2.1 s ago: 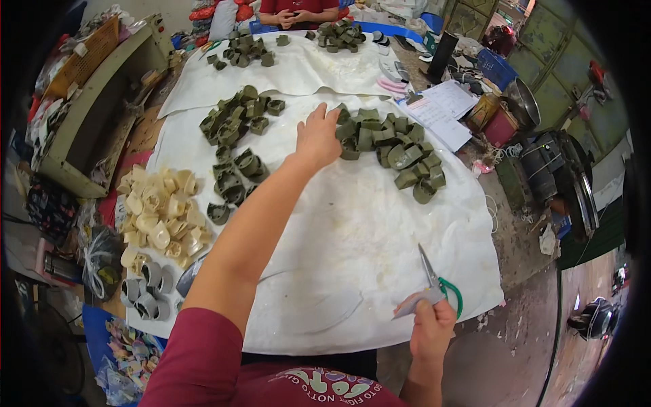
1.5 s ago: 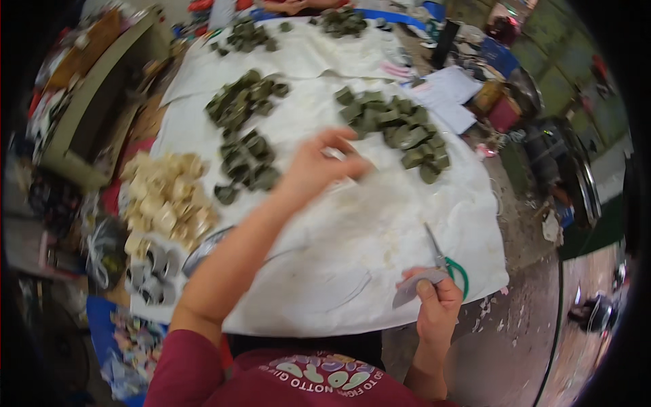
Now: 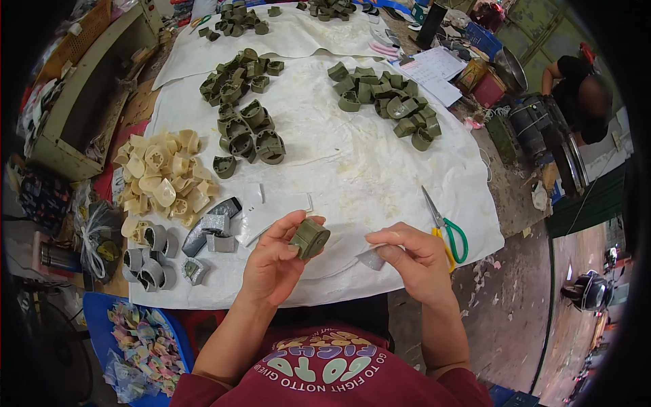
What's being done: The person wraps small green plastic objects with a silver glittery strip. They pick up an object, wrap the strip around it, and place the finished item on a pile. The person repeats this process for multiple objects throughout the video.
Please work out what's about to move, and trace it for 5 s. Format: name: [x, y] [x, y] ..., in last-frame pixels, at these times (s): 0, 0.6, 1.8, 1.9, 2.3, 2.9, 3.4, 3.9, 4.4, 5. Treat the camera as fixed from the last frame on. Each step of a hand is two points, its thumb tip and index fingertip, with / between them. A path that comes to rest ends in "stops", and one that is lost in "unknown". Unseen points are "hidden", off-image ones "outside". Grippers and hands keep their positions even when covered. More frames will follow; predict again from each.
green plastic heel block: [310, 238] [365, 191] [359, 197] [359, 197] [359, 197] [362, 194] [343, 218] [334, 231] [335, 230] [344, 227]
silver glitter strip: [372, 257] [413, 239] [413, 243] [417, 243] [421, 246] [404, 232] [362, 237] [350, 249] [350, 248] [369, 227]
left hand: [294, 253]/[302, 210] [349, 203]/[371, 166] [285, 331]/[282, 290] [265, 311]/[253, 267] [174, 235]/[176, 219] [354, 206]/[353, 185] [337, 229]/[337, 207] [323, 242]/[328, 212] [327, 251]/[325, 208] [347, 247]/[332, 209]
right hand: [380, 253]/[371, 236] [419, 239]/[424, 211] [421, 241]/[424, 220] [424, 242]/[427, 221] [429, 245]/[433, 224] [413, 234]/[418, 207] [372, 240]/[375, 194] [360, 247]/[357, 206] [361, 249]/[358, 207] [369, 274]/[360, 251]

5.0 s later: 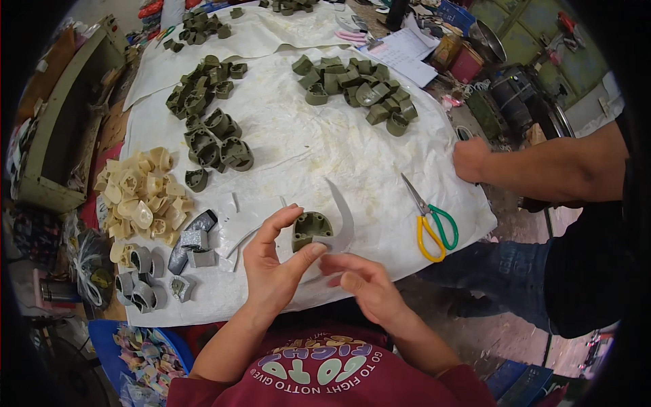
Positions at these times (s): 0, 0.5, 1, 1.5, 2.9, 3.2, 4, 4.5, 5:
green plastic heel block: [311, 231] [336, 264] [337, 245] [342, 263] [326, 254] [324, 247] [323, 259] [311, 229] [327, 240]
silver glitter strip: [341, 226] [359, 237] [361, 242] [369, 242] [335, 248] [326, 246] [323, 259] [315, 241] [324, 243]
left hand: [320, 250]/[299, 212] [346, 287]/[329, 249] [347, 277]/[315, 222] [344, 295]/[337, 240] [328, 274]/[333, 234] [326, 272]/[323, 232] [311, 260]/[322, 232] [322, 244]/[310, 211] [336, 266]/[329, 209]
right hand: [346, 275]/[337, 251] [356, 247]/[346, 244] [359, 245]/[355, 227] [363, 251]/[351, 234] [335, 272]/[342, 261] [333, 265]/[343, 253] [329, 259]/[326, 233] [324, 239]/[320, 209] [344, 209]/[318, 203]

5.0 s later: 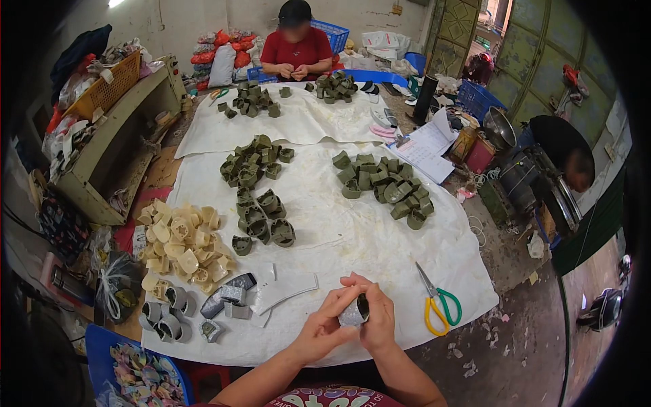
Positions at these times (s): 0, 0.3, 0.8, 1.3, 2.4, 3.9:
green plastic heel block: [354, 310] [345, 309] [350, 303] [342, 299] [334, 309] [344, 319]
silver glitter strip: [350, 313] [342, 309] [345, 303] [336, 300] [332, 309] [343, 325]
left hand: [357, 331]/[358, 288] [351, 327]/[343, 280] [350, 325]/[332, 274] [342, 318]/[320, 272] [334, 315]/[326, 280] [328, 321]/[331, 272]
right hand: [370, 289]/[349, 282] [351, 297]/[337, 290] [361, 295]/[343, 287] [346, 310]/[348, 276] [339, 320]/[337, 296] [329, 334]/[325, 301]

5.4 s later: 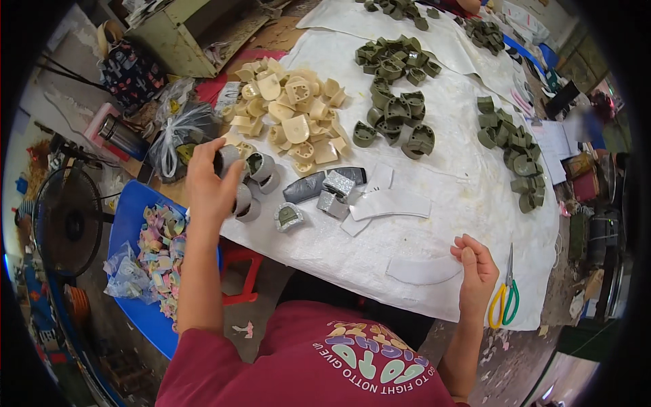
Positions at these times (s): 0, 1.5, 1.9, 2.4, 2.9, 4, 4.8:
green plastic heel block: [526, 163] [526, 163] [526, 163] [526, 163] [526, 163] [496, 209] [420, 230]
silver glitter strip: [424, 271] [395, 264] [406, 264] [509, 262] [460, 261] [500, 268] [466, 267]
left hand: [239, 165]/[226, 140] [374, 253]/[385, 232] [408, 272]/[418, 236] [428, 272]/[436, 239] [465, 269]/[468, 266] [486, 227]/[498, 192] [417, 231]/[419, 206]
right hand: [465, 249]/[462, 238] [407, 274]/[411, 271] [429, 270]/[428, 269] [521, 275]/[519, 250] [496, 286]/[521, 257] [498, 276]/[499, 265] [471, 275]/[473, 265]

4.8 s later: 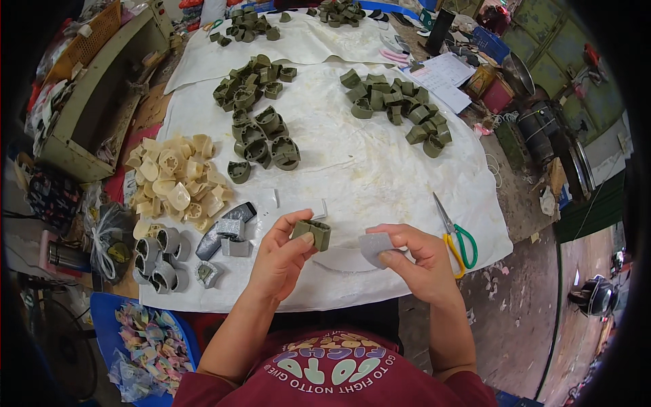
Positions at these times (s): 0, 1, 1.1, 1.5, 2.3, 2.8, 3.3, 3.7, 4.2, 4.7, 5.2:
green plastic heel block: [311, 235] [324, 233] [325, 232] [325, 232] [346, 241] [365, 262] [357, 247] [354, 246] [362, 263] [355, 251] [359, 252]
silver glitter strip: [375, 247] [343, 248] [343, 248] [343, 246] [367, 216] [389, 235] [391, 231] [385, 234] [381, 255] [364, 248] [363, 248]
left hand: [310, 238]/[308, 212] [297, 222]/[324, 207] [297, 221]/[325, 207] [296, 223]/[321, 204] [350, 256]/[318, 198] [366, 281]/[353, 218] [363, 278]/[351, 231] [361, 267]/[348, 233] [363, 292]/[366, 252] [353, 277]/[361, 232] [348, 275]/[362, 234]
right hand: [384, 253]/[381, 242] [354, 242]/[351, 202] [352, 242]/[353, 200] [352, 240]/[355, 197] [364, 267]/[349, 250] [385, 254]/[375, 245] [379, 242]/[378, 223] [369, 250]/[372, 233] [379, 257]/[373, 233] [361, 272]/[367, 261] [357, 269]/[370, 253]

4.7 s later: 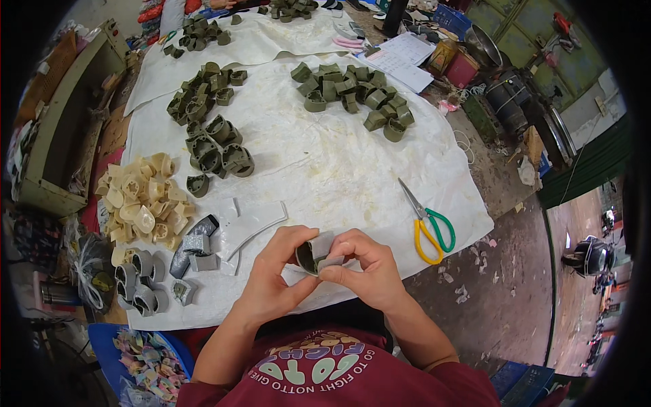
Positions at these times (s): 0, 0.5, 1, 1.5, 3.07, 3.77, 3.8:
green plastic heel block: [313, 254] [316, 255] [324, 265] [337, 239] [316, 252] [310, 247] [311, 247]
silver glitter strip: [324, 248] [324, 249] [321, 267] [334, 238] [312, 252] [301, 248] [302, 248]
left hand: [318, 279]/[318, 233] [313, 277]/[318, 235] [310, 272]/[316, 237] [303, 243]/[322, 221] [333, 281]/[303, 216] [320, 277]/[289, 214] [319, 276]/[289, 214]
right hand: [325, 273]/[330, 262] [321, 271]/[332, 253] [325, 278]/[320, 241] [346, 237]/[339, 219] [320, 234]/[305, 223] [318, 243]/[298, 221] [320, 242]/[299, 222]

